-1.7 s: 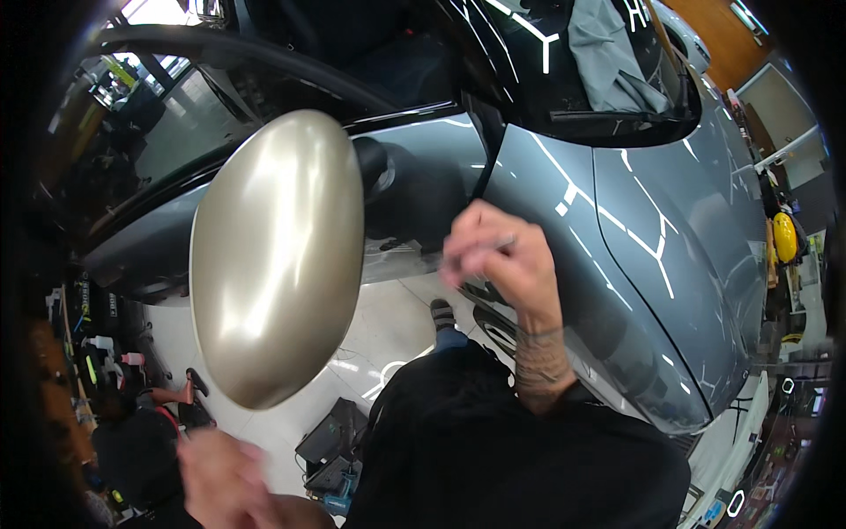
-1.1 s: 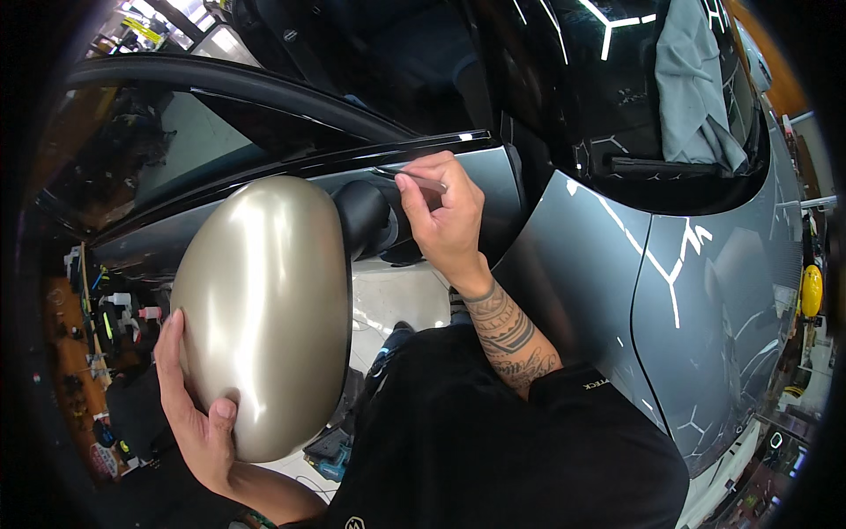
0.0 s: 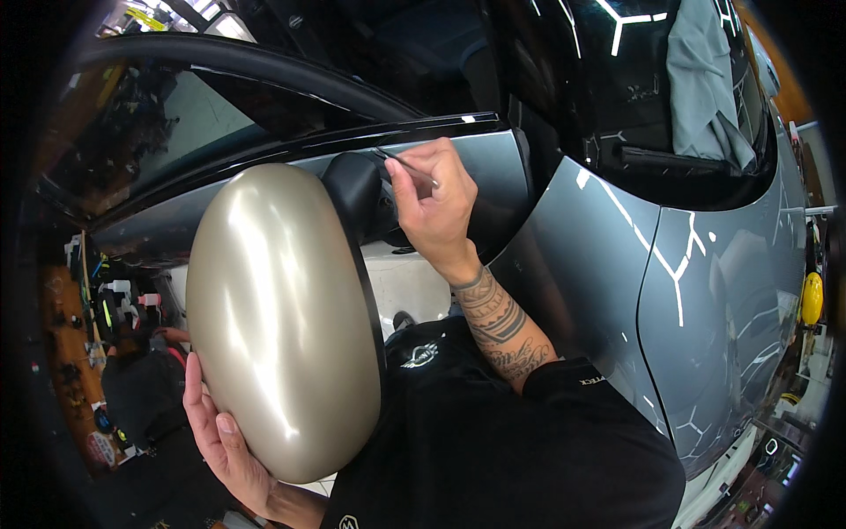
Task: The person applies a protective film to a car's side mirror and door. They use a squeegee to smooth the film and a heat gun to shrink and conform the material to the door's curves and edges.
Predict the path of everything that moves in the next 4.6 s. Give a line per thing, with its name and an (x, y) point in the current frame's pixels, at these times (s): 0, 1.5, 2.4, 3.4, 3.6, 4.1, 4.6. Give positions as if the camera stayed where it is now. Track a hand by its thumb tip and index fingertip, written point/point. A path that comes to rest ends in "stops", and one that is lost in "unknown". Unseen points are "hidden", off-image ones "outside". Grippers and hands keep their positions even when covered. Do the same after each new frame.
metal tweezers: (410, 168) hidden (288, 143) (285, 152) (290, 149) (325, 143) hidden
gray car door with gold side mirror: (333, 183) (337, 176) (352, 204) (336, 192) (333, 198) (339, 191) (340, 216)
left hand: (217, 413)/(193, 360) (164, 367)/(159, 319) (158, 364)/(152, 327) (141, 395)/(147, 368) (144, 393)/(149, 367) stops
right hand: (391, 166)/(409, 169) (366, 136)/(367, 127) (326, 151)/(310, 149) (324, 142)/(307, 145) (329, 135)/(319, 138) (336, 136)/(337, 134) (352, 154)/(354, 144)

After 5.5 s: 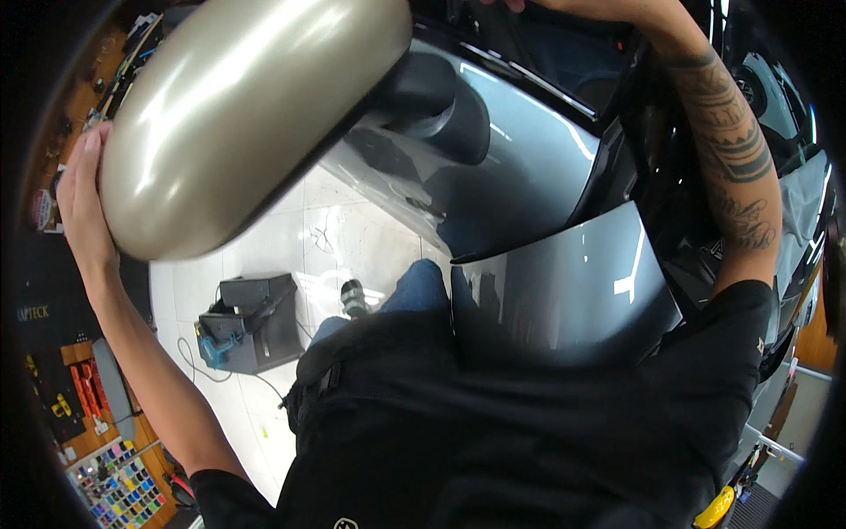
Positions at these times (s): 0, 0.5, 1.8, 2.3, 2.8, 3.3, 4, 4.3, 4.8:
metal tweezers: hidden outside (591, 102) (604, 123) (561, 69) (531, 128) (480, 87) (475, 73) (455, 84)
gray car door with gold side mirror: (397, 86) (420, 39) (425, 34) (412, 27) outside (393, 28) (421, 44) (419, 47) (410, 40)
left hand: (95, 144)/(116, 132) (105, 361)/(104, 323) (91, 85)/(119, 94) (92, 123)/(133, 115) (98, 112)/(118, 136) (101, 124)/(122, 124) (98, 114)/(120, 105) (102, 103)/(123, 93) (98, 105)/(119, 90)
right hand: outside outside (615, 101)/(583, 87) (599, 108)/(561, 111) (553, 57)/(517, 72) (517, 119)/(522, 104) (471, 72)/(485, 78) (464, 57)/(479, 72) (449, 64)/(467, 83)

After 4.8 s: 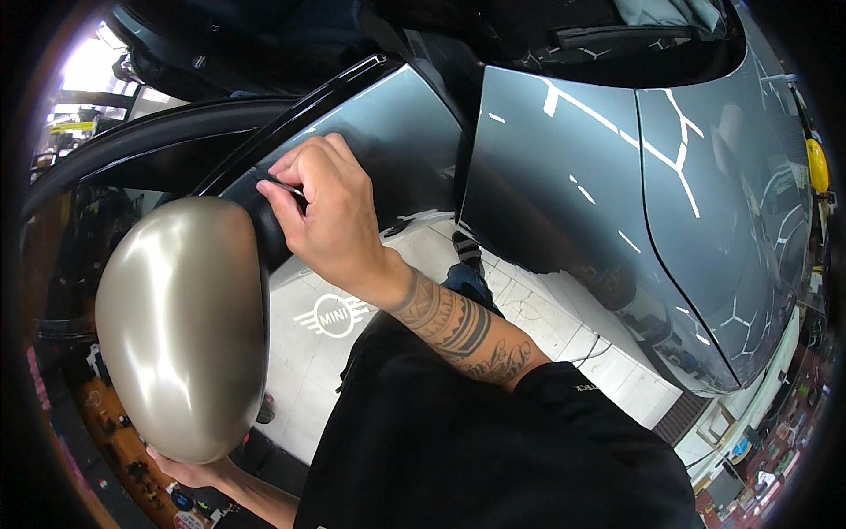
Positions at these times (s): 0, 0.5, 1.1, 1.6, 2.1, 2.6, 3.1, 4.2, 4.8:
metal tweezers: (288, 190) (281, 183) (279, 187) (269, 187) (277, 192) (311, 191) (423, 171) (350, 142) (262, 193)
gray car door with gold side mirror: (238, 192) (238, 196) (234, 209) (231, 217) (231, 223) (233, 231) (233, 196) stops
left hand: (155, 442)/(155, 419) (156, 447)/(161, 422) (159, 455)/(161, 430) (162, 457)/(164, 430) (168, 460)/(168, 440) (171, 472)/(171, 447) (152, 491)/(139, 478) (191, 507)/(205, 504) (148, 486)/(140, 471)
right hand: (269, 185)/(291, 183) (270, 181)/(286, 184) (263, 184)/(283, 185) (259, 183)/(277, 185) (266, 188)/(281, 187) (294, 188)/(306, 191) (423, 187)/(438, 169) (331, 153)/(347, 144) (257, 197)/(273, 183)

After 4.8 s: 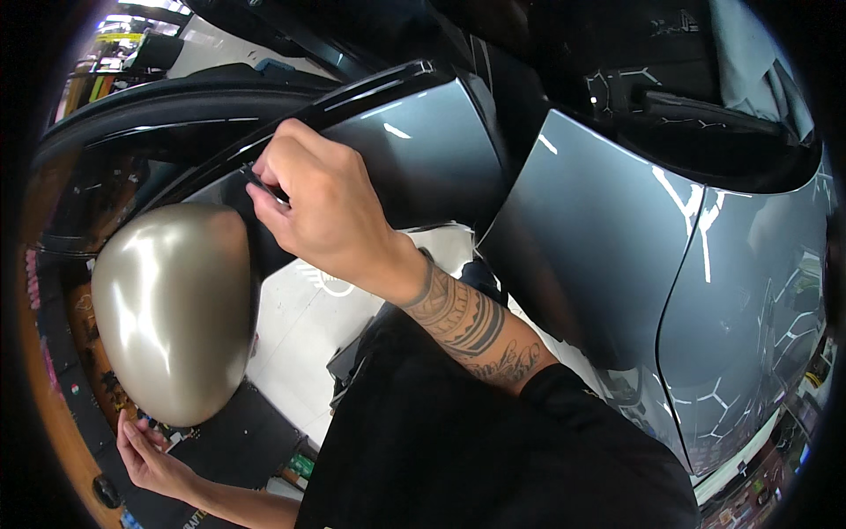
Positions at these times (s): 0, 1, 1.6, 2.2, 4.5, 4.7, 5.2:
metal tweezers: (264, 186) (264, 175) (332, 168) (330, 78) hidden hidden hidden
slim utility knife: hidden (140, 410) (148, 420) hidden (327, 380) (329, 384) (334, 380)
left hand: (125, 424)/(120, 408) (126, 416)/(121, 400) (130, 416)/(133, 403) (213, 400)/(224, 399) (331, 382)/(333, 387) stops
right hand: (259, 188)/(276, 179) (254, 172)/(273, 175) (304, 176)/(303, 163) (432, 54)/(370, 72) (364, 164)/(322, 159) (363, 162)/(314, 159) (357, 163)/(334, 152)

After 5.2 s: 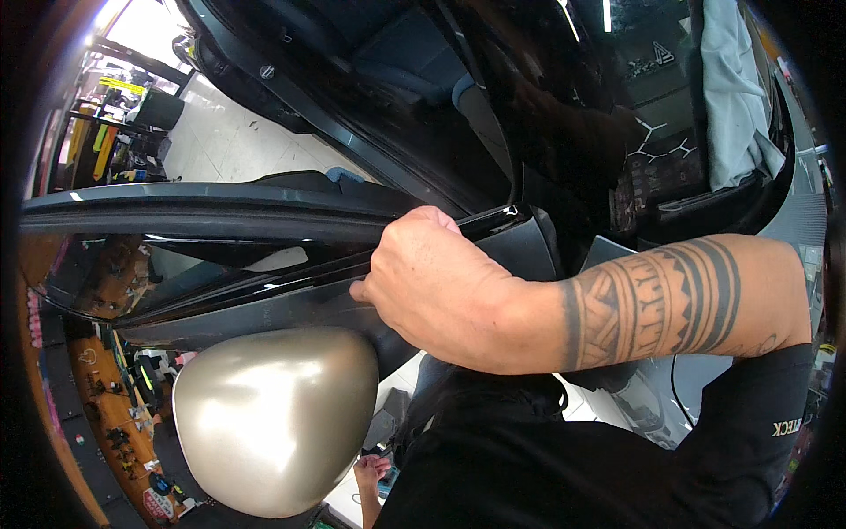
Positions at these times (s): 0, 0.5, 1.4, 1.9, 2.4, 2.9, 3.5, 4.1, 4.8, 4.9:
metal tweezers: hidden hidden hidden (368, 513) (401, 482) (371, 456) hidden hidden hidden hidden
slim utility knife: (373, 455) (380, 465) (432, 485) hidden hidden hidden hidden hidden hidden hidden
left hand: (374, 457)/(377, 458) (388, 462)/(395, 467) (439, 478)/(437, 472) (462, 480)/(466, 470) (446, 481)/(448, 470) (389, 484)/(395, 475) (348, 486)/(360, 484) (358, 466)/(363, 468) (335, 440)/(335, 446) (334, 439)/(336, 445)
right hand: (444, 293)/(413, 278) (485, 364)/(461, 344) outside (364, 513)/(352, 510) (399, 482)/(396, 479) (370, 452)/(368, 446) (373, 440)/(364, 434) (380, 382)/(374, 368) (434, 389)/(439, 378) (458, 393)/(463, 384)

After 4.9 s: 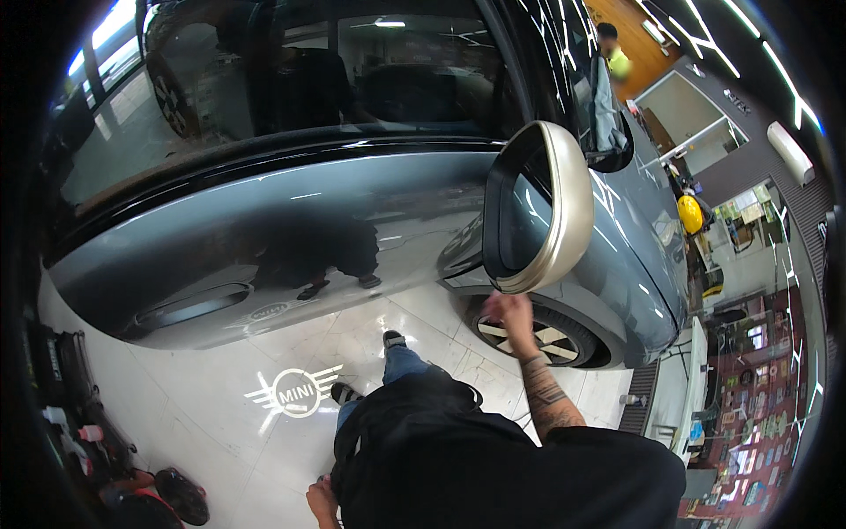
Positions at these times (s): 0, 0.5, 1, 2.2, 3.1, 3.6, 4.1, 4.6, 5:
gray car door with gold side mirror: (317, 212) (317, 212) (243, 229) (222, 324) (222, 324) (222, 324) (222, 324) (222, 324) (183, 292)
left hand: (326, 477)/(326, 487) (319, 478)/(324, 492) (277, 519)/(284, 519) (147, 377)/(159, 361) (148, 359)/(153, 328) (157, 367)/(162, 332) unknown
right hand: (497, 296)/(492, 295) (486, 283)/(487, 261) (312, 198)/(340, 156) (222, 402)/(228, 390) (262, 478)/(266, 472) (255, 477)/(259, 473) (261, 482)/(265, 477) (196, 382)/(205, 359) (124, 354)/(153, 320)

